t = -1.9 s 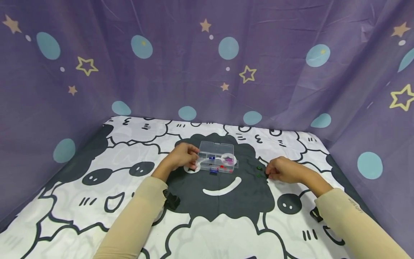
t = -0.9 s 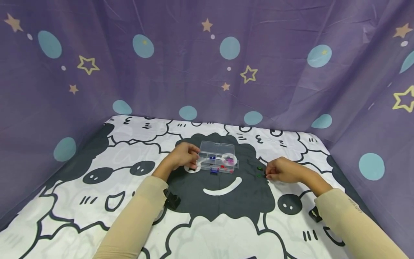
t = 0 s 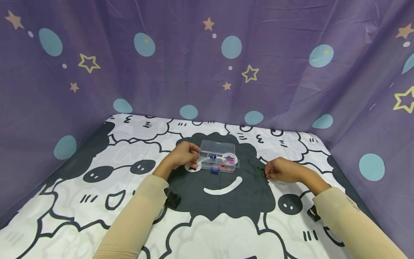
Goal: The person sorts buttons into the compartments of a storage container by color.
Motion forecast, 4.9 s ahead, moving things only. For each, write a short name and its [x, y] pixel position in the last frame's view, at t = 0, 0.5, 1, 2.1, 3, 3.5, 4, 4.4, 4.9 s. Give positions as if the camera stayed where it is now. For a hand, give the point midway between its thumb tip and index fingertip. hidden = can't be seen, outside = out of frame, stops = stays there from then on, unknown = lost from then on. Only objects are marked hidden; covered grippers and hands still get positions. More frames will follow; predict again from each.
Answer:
dark blue button: [266, 175] [265, 172] [261, 168] [245, 164] [228, 161] [222, 159] [216, 159] [213, 158] hidden
right hand: [263, 177] [262, 173] [259, 171] [242, 165] [226, 163] [218, 161] [212, 161] [210, 159] [222, 158]

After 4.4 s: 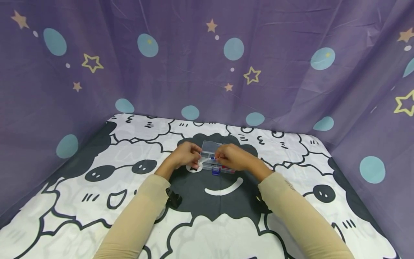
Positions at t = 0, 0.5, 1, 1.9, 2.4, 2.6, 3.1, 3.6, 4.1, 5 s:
green button: [261, 170] [261, 170] [261, 170] [261, 170] [261, 170] [261, 169] [260, 169] [258, 167] [257, 165] [254, 162]
right hand: [212, 160] [223, 158] [236, 160] [256, 168] [257, 170] [256, 169] [255, 168] [254, 168] [254, 166] [252, 163]

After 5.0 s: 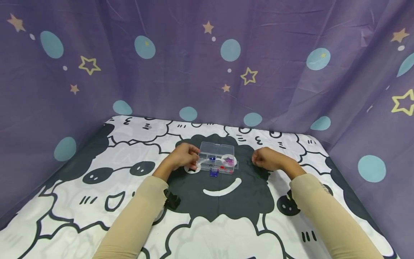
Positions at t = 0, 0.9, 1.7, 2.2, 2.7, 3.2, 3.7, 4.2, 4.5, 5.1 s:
green button: [252, 162] [237, 156] [222, 154] [215, 156] [208, 156] [205, 156] hidden hidden hidden hidden
right hand: [250, 163] [233, 156] [218, 156] [211, 157] [204, 158] [200, 156] [204, 155] [217, 156] [226, 157] [243, 161]

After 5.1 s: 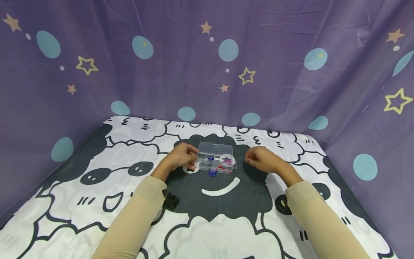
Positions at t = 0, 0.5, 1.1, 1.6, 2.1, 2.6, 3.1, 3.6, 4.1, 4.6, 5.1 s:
green button: [267, 172] [267, 172] [267, 172] [268, 173] [267, 172] [267, 170] [263, 167] [256, 164] [248, 160] [238, 158] [227, 156]
right hand: [241, 161] [258, 165] [266, 171] [264, 174] [263, 174] [264, 171] [260, 169] [253, 165] [244, 161] [234, 158] [224, 157]

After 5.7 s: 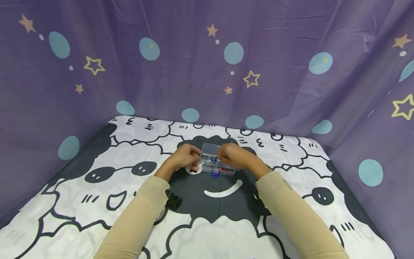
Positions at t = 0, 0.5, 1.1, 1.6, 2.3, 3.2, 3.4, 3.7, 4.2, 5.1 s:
green button: [218, 158] [212, 159] [208, 158] hidden hidden hidden hidden hidden hidden hidden
right hand: [217, 160] [211, 159] [205, 158] [205, 158] [221, 159] [247, 165] [251, 170] [255, 176] [256, 179] [258, 176]

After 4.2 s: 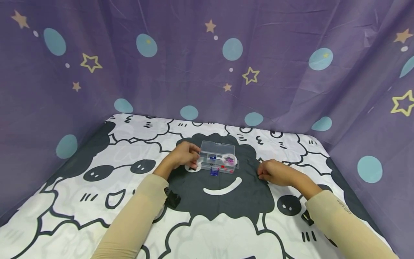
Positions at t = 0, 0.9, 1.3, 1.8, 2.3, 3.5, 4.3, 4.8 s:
black button: [259, 174] [260, 171] [256, 167] [251, 164] [245, 160] [222, 156] [209, 155] [206, 155]
right hand: [255, 177] [258, 174] [254, 169] [249, 165] [241, 161] [218, 158] [205, 156] [202, 155]

